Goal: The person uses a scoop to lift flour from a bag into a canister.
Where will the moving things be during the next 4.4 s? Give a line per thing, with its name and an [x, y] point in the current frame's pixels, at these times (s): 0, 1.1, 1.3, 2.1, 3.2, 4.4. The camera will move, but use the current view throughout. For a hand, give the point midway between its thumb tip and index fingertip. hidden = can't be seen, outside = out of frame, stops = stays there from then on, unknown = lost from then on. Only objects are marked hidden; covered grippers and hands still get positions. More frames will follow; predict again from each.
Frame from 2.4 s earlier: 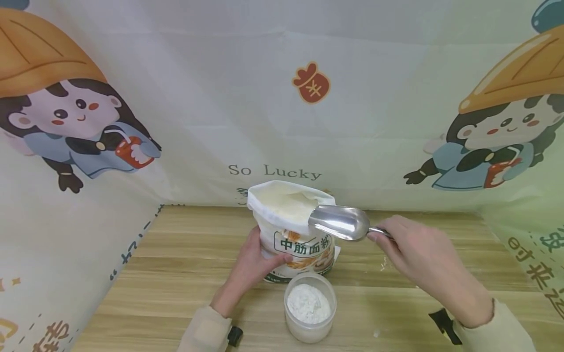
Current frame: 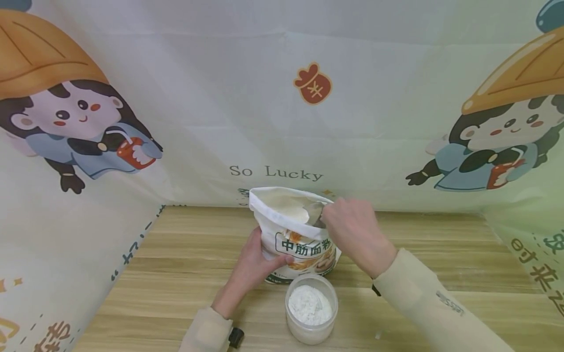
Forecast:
metal scoop: [315, 214] [309, 213] [309, 213] [311, 214] [320, 210] [335, 209]
right hand: [328, 219] [310, 219] [309, 219] [315, 223] [329, 220] [347, 222]

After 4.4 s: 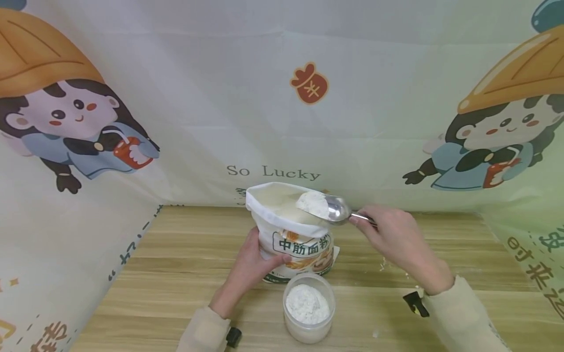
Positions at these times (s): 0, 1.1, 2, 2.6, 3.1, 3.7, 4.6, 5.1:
metal scoop: [332, 208] [341, 239] [345, 285] [341, 292] [339, 292] [336, 287] [339, 277] [346, 248]
right hand: [345, 221] [356, 250] [354, 281] [355, 285] [351, 285] [347, 281] [351, 273] [362, 254]

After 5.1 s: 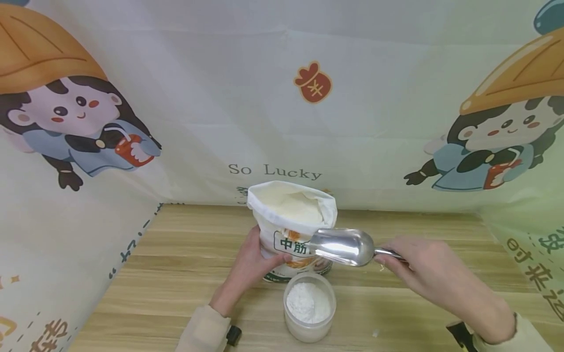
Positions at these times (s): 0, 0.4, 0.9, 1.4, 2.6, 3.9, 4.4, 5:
metal scoop: [348, 247] [346, 224] [334, 213] [326, 210] [316, 212] [308, 210] stops
right hand: [364, 254] [360, 235] [351, 224] [339, 220] [335, 223] [314, 220] [309, 220] [308, 217]

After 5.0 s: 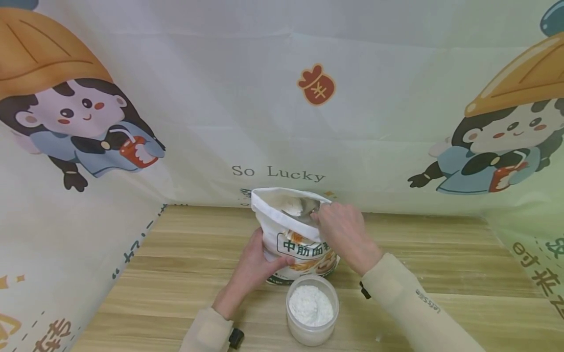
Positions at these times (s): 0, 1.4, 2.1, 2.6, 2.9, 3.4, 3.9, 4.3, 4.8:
metal scoop: [308, 208] [307, 208] [315, 207] [325, 207] [329, 211] [339, 219] [344, 245] [347, 272] [346, 291]
right hand: [311, 219] [320, 221] [327, 220] [336, 222] [340, 224] [350, 233] [357, 257] [359, 276] [359, 287]

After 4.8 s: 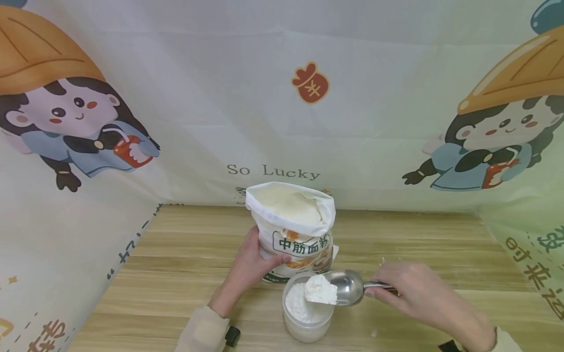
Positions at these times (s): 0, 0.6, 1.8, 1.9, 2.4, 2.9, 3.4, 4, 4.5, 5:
metal scoop: [342, 288] [337, 291] [335, 283] [336, 284] [347, 256] [349, 219] [339, 197] [321, 207] [313, 213] [304, 215]
right hand: [354, 284] [349, 284] [346, 276] [344, 275] [363, 258] [365, 228] [353, 200] [333, 203] [323, 209] [312, 215]

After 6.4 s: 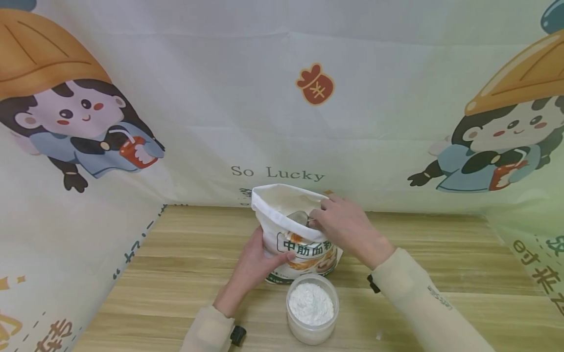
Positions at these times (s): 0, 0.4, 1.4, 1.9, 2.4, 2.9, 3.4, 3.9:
metal scoop: [300, 219] [307, 214] [321, 206] [326, 209] [332, 213] [338, 224] [341, 244] [344, 273]
right hand: [303, 220] [313, 213] [332, 206] [337, 211] [344, 216] [350, 224] [353, 242] [356, 264]

